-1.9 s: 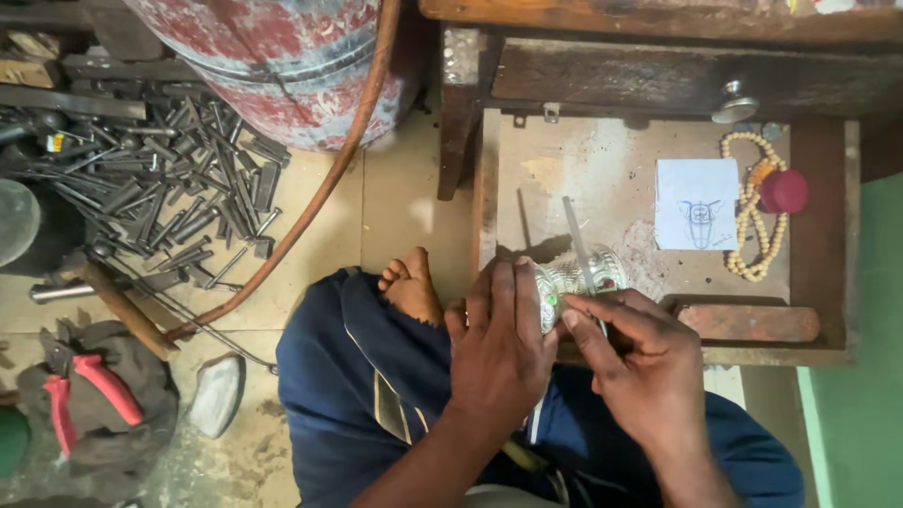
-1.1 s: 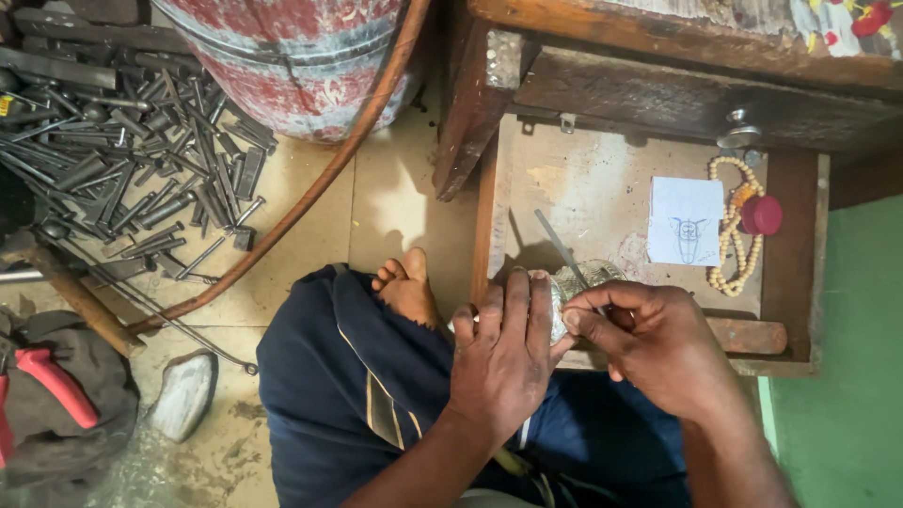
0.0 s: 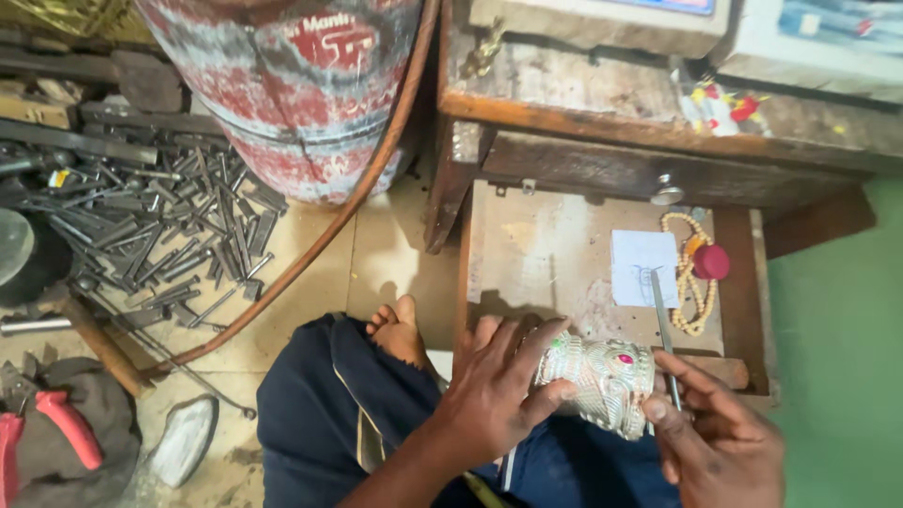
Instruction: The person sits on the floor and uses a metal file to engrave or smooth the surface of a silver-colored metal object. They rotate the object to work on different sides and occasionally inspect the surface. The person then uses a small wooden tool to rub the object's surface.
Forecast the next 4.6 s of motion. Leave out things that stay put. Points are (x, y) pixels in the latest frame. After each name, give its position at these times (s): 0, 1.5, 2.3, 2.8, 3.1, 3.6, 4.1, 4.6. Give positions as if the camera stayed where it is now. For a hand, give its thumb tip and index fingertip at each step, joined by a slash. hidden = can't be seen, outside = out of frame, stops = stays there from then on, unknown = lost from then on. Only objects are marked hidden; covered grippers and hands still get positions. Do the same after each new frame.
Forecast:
ornate silver crown: (593, 377) (621, 374) (618, 357) (701, 311) (788, 175) (811, 173) (795, 184) (771, 190)
thin metal file: (666, 346) (720, 372) (689, 387) (819, 333) hidden hidden hidden (804, 239)
left hand: (567, 390)/(558, 319) (597, 411)/(599, 323) (588, 388)/(612, 331) (545, 326)/(622, 317) (515, 348)/(553, 314) (484, 333)/(505, 299) (484, 329)/(507, 294) (485, 347)/(509, 304)
right hand: (654, 408)/(664, 363) (679, 440)/(698, 393) (702, 401)/(676, 356) (743, 361)/(751, 359) (781, 247)/(783, 241) (812, 247)/(804, 242) (796, 257)/(783, 253) (762, 256)/(745, 259)

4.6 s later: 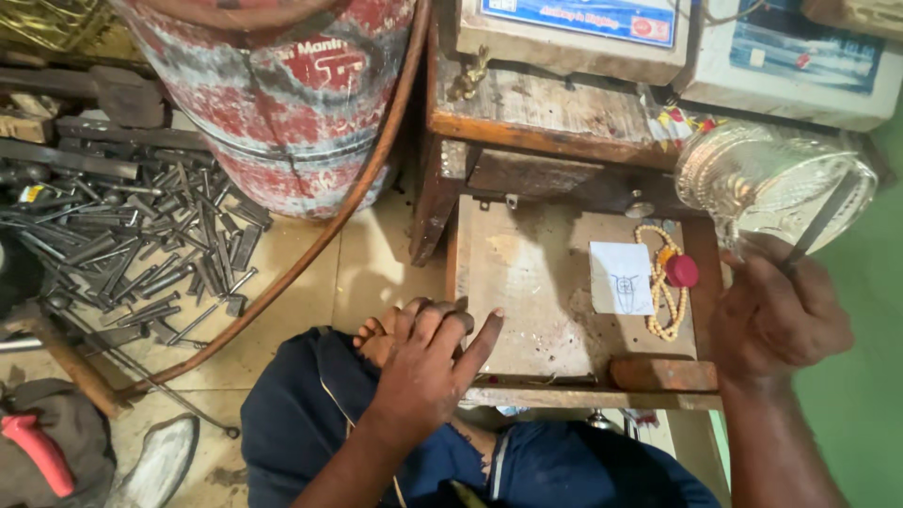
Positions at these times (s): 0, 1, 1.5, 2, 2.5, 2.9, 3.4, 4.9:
ornate silver crown: (769, 183) (694, 314) (627, 348) (581, 338) (547, 344) (504, 348) (558, 355) (573, 347)
thin metal file: (814, 230) (702, 451) (676, 468) outside outside outside hidden hidden
left hand: (470, 359)/(497, 310) (533, 364)/(528, 272) (613, 397)/(555, 269) (581, 355)/(537, 246) (553, 343)/(521, 246) (508, 351)/(502, 328) (532, 355)/(568, 313) (596, 368)/(586, 241)
right hand: (762, 253)/(746, 257) (734, 362)/(730, 374) (692, 392)/(675, 384) (665, 474)/(650, 438) outside outside outside (677, 404)/(707, 396)

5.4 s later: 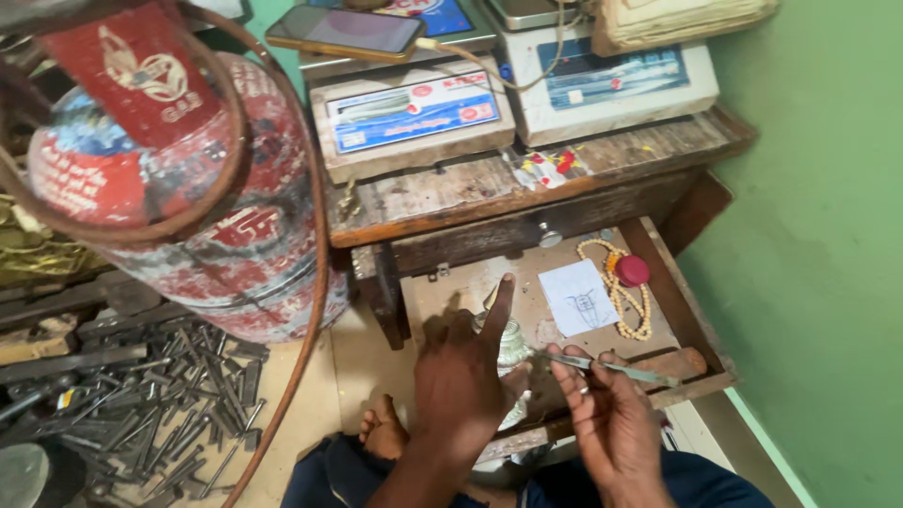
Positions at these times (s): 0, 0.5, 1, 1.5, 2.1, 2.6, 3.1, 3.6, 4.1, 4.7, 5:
ornate silver crown: (508, 360) (523, 340) (535, 339) (541, 336) (531, 332) (509, 306) (494, 339) (510, 331) (515, 327) (526, 322) (524, 387)
long metal tweezers: (614, 368) (655, 367) (671, 398) (660, 395) (678, 438) (579, 381) (545, 419) (550, 410) (555, 405) (571, 414) (569, 419)
left hand: (525, 374)/(508, 270) (528, 365)/(531, 268) (537, 372)/(549, 276) (544, 372)/(562, 278) (535, 366)/(552, 274) (527, 359)/(526, 274) (530, 364)/(541, 275) (548, 363)/(591, 292) (546, 345)/(599, 303) (540, 346)/(573, 290) (559, 389)/(546, 298)
right hand: (602, 369)/(602, 363) (634, 364)/(640, 358) (616, 376)/(625, 368) (612, 377)/(622, 369) (612, 395)/(627, 389) (565, 413)/(590, 362) (558, 435)/(547, 393) (568, 423)/(555, 386) (561, 426)/(554, 385) (565, 428)/(570, 386) (570, 427)/(581, 381)

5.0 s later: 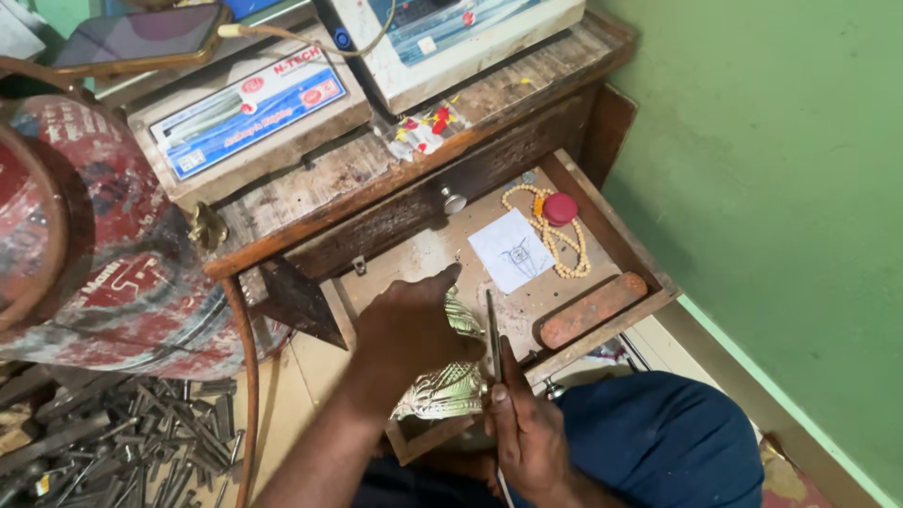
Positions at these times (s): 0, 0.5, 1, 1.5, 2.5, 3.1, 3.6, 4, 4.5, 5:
ornate silver crown: (444, 364) (434, 365) (424, 381) (439, 394) (441, 393) (435, 384) (333, 426) (289, 504) outside outside
long metal tweezers: (498, 381) (489, 369) (555, 329) (625, 367) (619, 395) (546, 385) (530, 282) (511, 286) stops
left hand: (477, 357)/(452, 268) (472, 358)/(441, 271) (452, 357)/(451, 287) (463, 377)/(480, 299) (464, 383)/(471, 298) (450, 343)/(427, 303) (330, 411)/(301, 325) (282, 502)/(240, 424) outside/(264, 471) outside/(303, 505)
right hand: (500, 388)/(503, 341) (502, 397)/(490, 375) (550, 359)/(556, 320) (563, 368)/(593, 353) (528, 375)/(552, 366) (497, 345)/(497, 328) (548, 313)/(556, 286) (448, 363)/(430, 358) (412, 403)/(400, 387) (411, 494)/(403, 493)

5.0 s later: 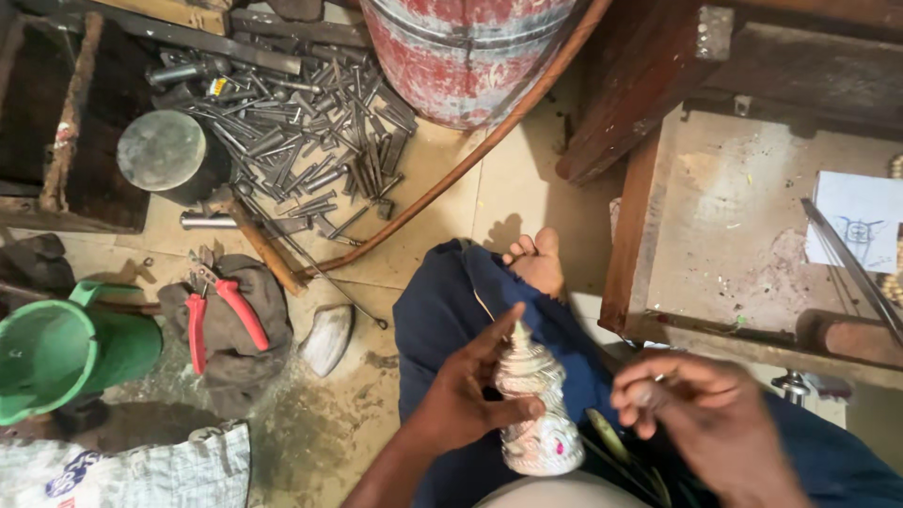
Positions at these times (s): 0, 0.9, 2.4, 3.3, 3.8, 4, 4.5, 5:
ornate silver crown: (536, 406) (599, 392) (775, 280) (783, 281) (793, 285) (799, 275) (797, 277) (795, 266)
thin metal file: hidden hidden outside (680, 477) (846, 333) (840, 303) (812, 286) (807, 268)
left hand: (540, 411)/(520, 312) (595, 399)/(557, 282) (762, 302)/(779, 247) (776, 304)/(752, 232) (776, 299)/(761, 234) (774, 288)/(758, 230) (748, 284)/(751, 232) (761, 285)/(746, 229)
right hand: (639, 388)/(626, 379) (780, 427)/(772, 415) outside outside/(688, 495) (809, 400)/(826, 353) (811, 349)/(826, 317) (796, 349)/(802, 317) (785, 348)/(802, 312)

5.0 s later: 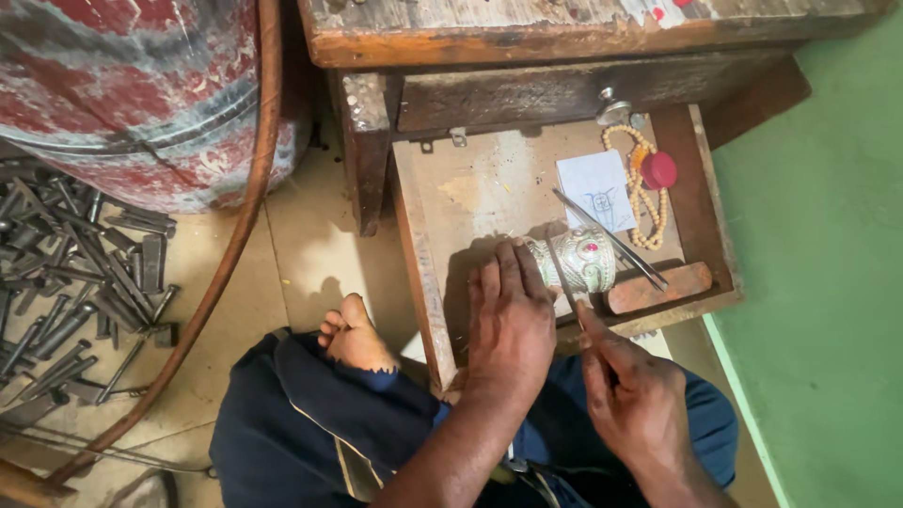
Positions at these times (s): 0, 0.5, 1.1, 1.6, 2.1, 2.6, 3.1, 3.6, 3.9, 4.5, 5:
ornate silver crown: (567, 264) (562, 263) (568, 264) (573, 266) (577, 265) (580, 269) stops
thin metal file: (564, 282) (541, 284) (548, 284) (557, 288) (565, 293) (566, 269) (564, 253) (565, 254) (567, 251) (571, 275) (573, 258)
left hand: (549, 291)/(518, 242) (536, 297)/(514, 243) (539, 296)/(518, 245) (544, 304)/(522, 245) (544, 295)/(526, 244) (545, 297)/(529, 245) stops
right hand: (586, 346)/(585, 309) (573, 342)/(564, 317) (571, 332)/(560, 305) (577, 341)/(565, 301) (576, 351)/(576, 334) (572, 338)/(564, 297) (573, 335)/(567, 300) (570, 339)/(568, 301) (575, 336)/(570, 295) (571, 341)/(567, 303) (577, 343)/(572, 295)

